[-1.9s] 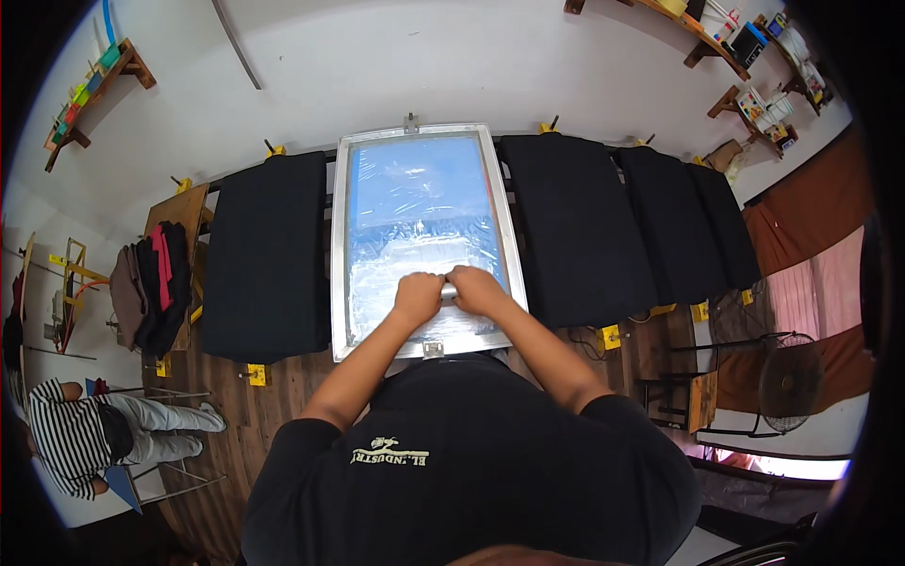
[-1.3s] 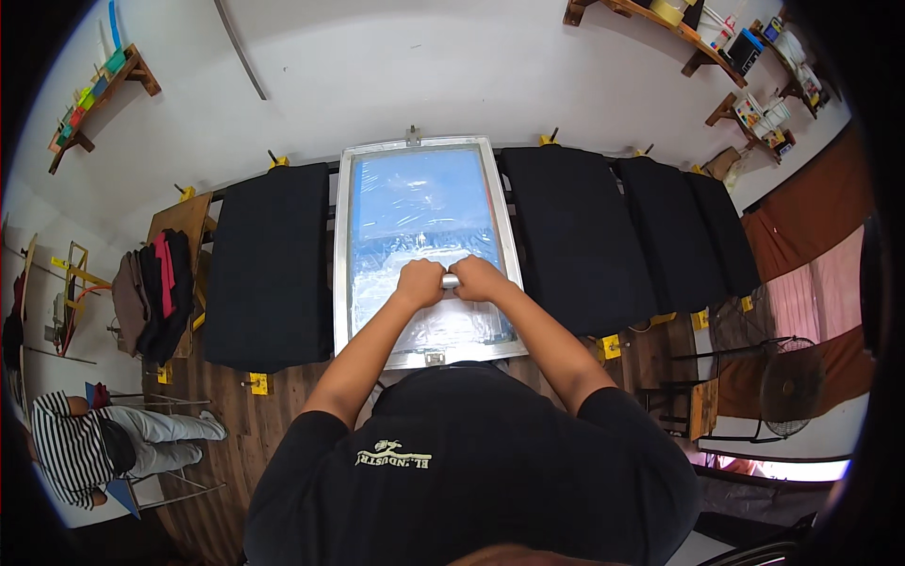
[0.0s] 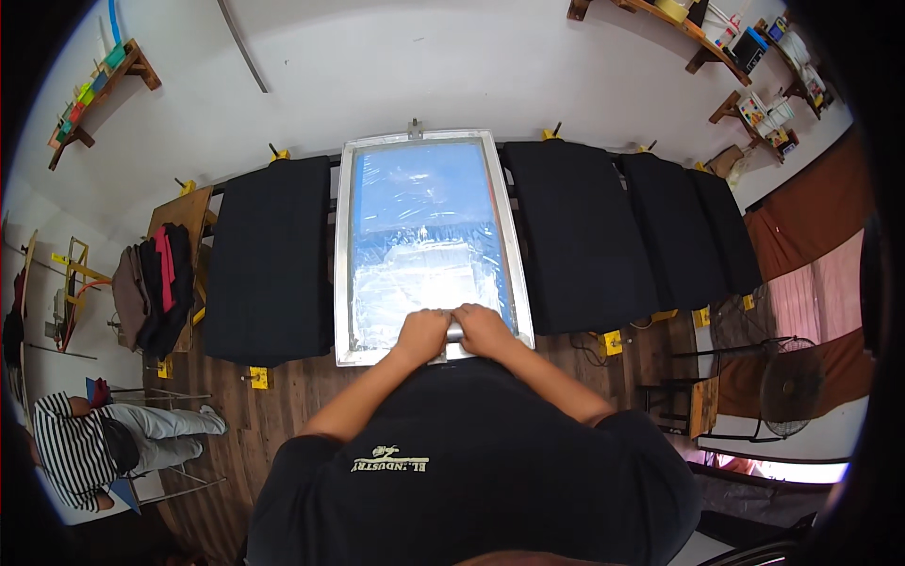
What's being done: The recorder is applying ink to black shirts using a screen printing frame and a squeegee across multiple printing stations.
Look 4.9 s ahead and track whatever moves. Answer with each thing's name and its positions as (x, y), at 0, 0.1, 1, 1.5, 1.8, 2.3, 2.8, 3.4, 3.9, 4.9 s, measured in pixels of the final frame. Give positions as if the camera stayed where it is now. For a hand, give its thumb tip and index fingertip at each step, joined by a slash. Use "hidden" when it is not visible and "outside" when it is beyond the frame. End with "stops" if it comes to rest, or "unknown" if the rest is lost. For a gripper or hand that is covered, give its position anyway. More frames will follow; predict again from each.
metal-handled squeegee: (454, 327) (452, 321) (455, 318) (456, 346) stops
left hand: (443, 330)/(443, 324) (440, 324)/(438, 320) (440, 326)/(437, 323) (449, 367)/(444, 334) (364, 310)/(344, 290) (341, 312)/(334, 298) (316, 306)/(329, 294) (313, 305)/(332, 294) unknown
right hand: (465, 333)/(458, 320) (466, 327)/(460, 316) (465, 328)/(464, 317) (468, 363)/(460, 336) (511, 300)/(519, 282) (526, 289)/(522, 279) (537, 283)/(522, 276) (530, 286)/(526, 277) (528, 288)/(526, 277) (525, 300)/(522, 282)

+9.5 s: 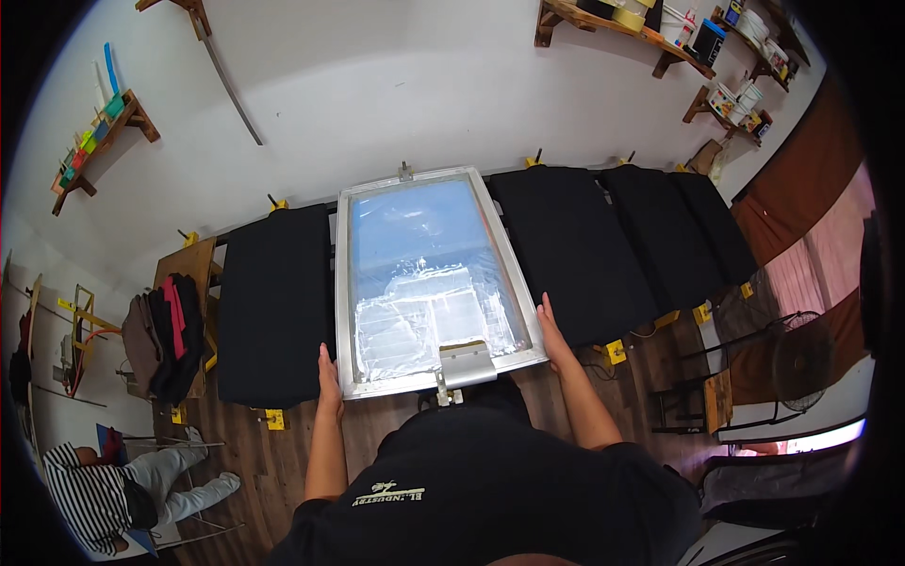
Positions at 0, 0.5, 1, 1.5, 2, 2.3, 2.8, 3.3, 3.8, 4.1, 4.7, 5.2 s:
metal-handled squeegee: (467, 365) (467, 365) (467, 365) (467, 365) (464, 365) (465, 371) (458, 328) (458, 333) (459, 332) (459, 337) (455, 314) (455, 325)
left hand: (320, 347)/(331, 343) (322, 348)/(336, 342) (321, 356)/(346, 347) (345, 352)/(348, 357) (448, 389)/(438, 368) (462, 393)/(458, 366) (455, 340)/(450, 331) (454, 347)/(444, 339) (454, 346)/(442, 339) (457, 354)/(444, 348) (445, 327)/(441, 323) (445, 334)/(443, 331)
right hand: (540, 305)/(545, 293) (536, 306)/(541, 293) (520, 324)/(535, 301) (520, 326)/(518, 325) (516, 330)/(523, 327) (473, 394)/(470, 359) (471, 339)/(469, 328) (467, 343)/(466, 335) (466, 344)/(468, 337) (469, 350)/(468, 342) (464, 323)/(459, 316) (468, 331)/(462, 324)

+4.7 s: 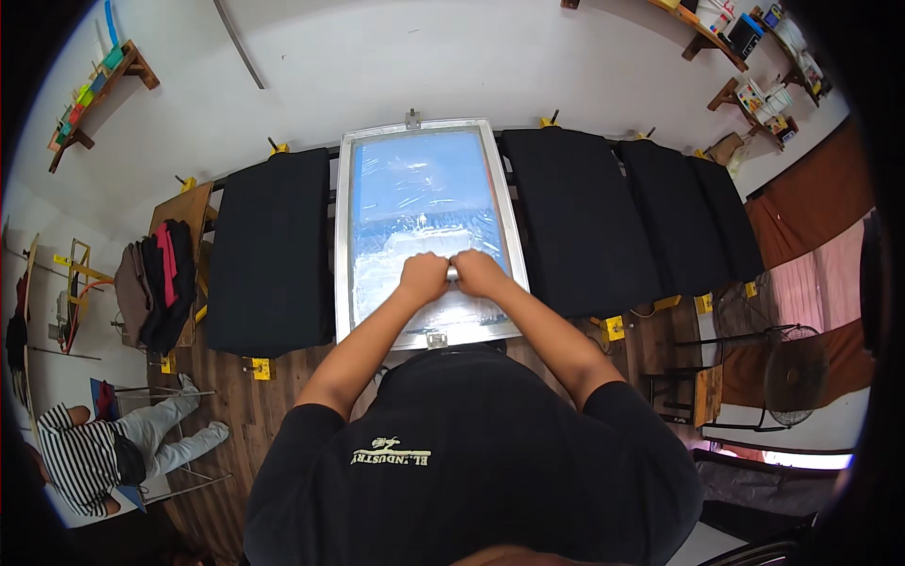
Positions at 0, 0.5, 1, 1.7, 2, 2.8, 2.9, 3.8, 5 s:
metal-handled squeegee: (452, 272) (453, 285) (455, 301) (453, 278) (450, 255) (454, 298) (455, 308) (455, 309) (450, 269)
left hand: (442, 284)/(437, 279) (441, 292)/(440, 288) (442, 304)/(440, 299) (440, 283)/(438, 279) (439, 265)/(437, 258) (441, 297)/(439, 296) (441, 308)/(441, 307) (442, 304)/(443, 299) (434, 275)/(435, 272)
right hand: (462, 281)/(457, 273) (465, 291)/(459, 283) (466, 302)/(461, 295) (464, 284)/(458, 275) (458, 263)/(453, 254) (467, 299)/(462, 292) (467, 310)/(463, 303) (464, 304)/(453, 291) (461, 274)/(459, 266)

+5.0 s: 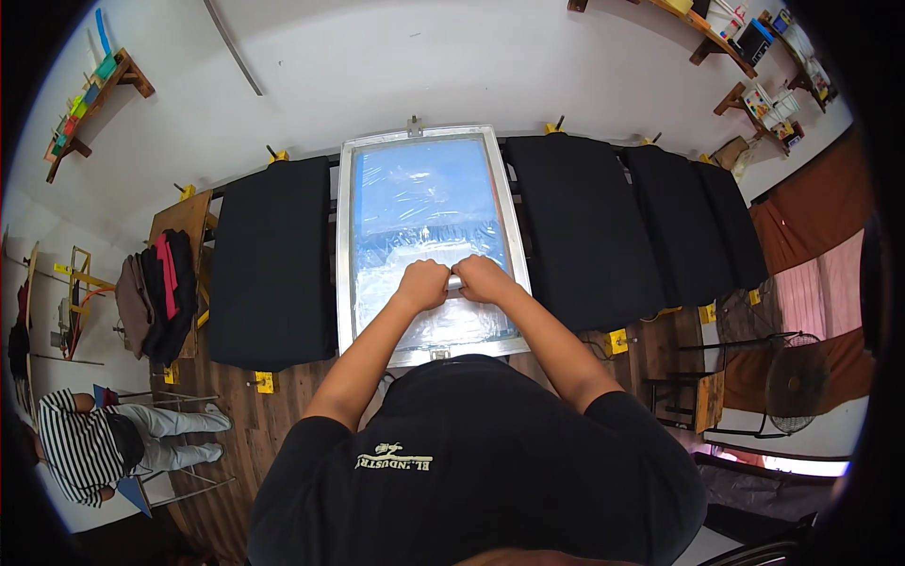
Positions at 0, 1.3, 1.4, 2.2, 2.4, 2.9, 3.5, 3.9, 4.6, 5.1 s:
metal-handled squeegee: (454, 280) (455, 295) (451, 283) (454, 276) (450, 276) (454, 310) (454, 290) (459, 324) (457, 304) (457, 294)
left hand: (438, 289)/(439, 286) (439, 308)/(437, 303) (439, 295)/(439, 290) (441, 282)/(440, 279) (436, 283)/(436, 280) (442, 318)/(439, 317) (443, 292)/(444, 289) (446, 329)/(443, 326) (442, 312)/(441, 310) (442, 300)/(443, 296)
right hand: (465, 288)/(463, 279) (465, 306)/(460, 296) (465, 295)/(462, 285) (467, 280)/(462, 274) (462, 281)/(460, 274) (467, 317)/(464, 308) (466, 290)/(458, 283) (473, 326)/(467, 321) (469, 309)/(464, 303) (469, 300)/(463, 292)

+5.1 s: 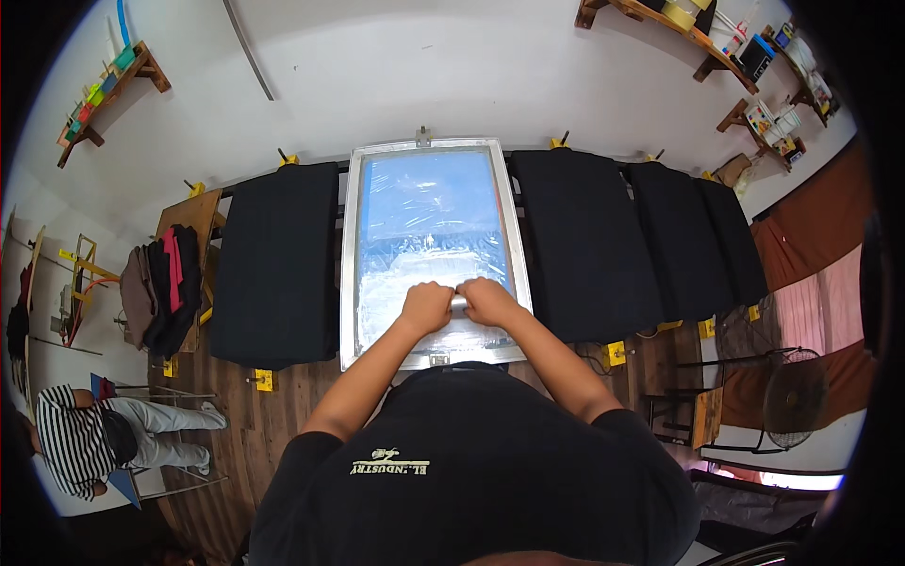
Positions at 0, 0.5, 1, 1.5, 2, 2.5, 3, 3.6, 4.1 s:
metal-handled squeegee: (458, 301) (459, 324) (457, 291) (458, 313) (460, 330) stops
left hand: (444, 307)/(445, 303) (443, 332)/(443, 327) (442, 298)/(441, 296) (443, 322)/(442, 320) (447, 332)/(449, 324) (448, 337)/(449, 331) (448, 335)/(448, 331) (448, 336)/(448, 332) (454, 323)/(457, 326)
right hand: (470, 308)/(464, 300) (472, 331)/(468, 323) (469, 298)/(466, 293) (469, 324)/(470, 315) (470, 332)/(462, 317) (595, 547)/(517, 513) outside (708, 540)/outside (434, 328)/(441, 324)

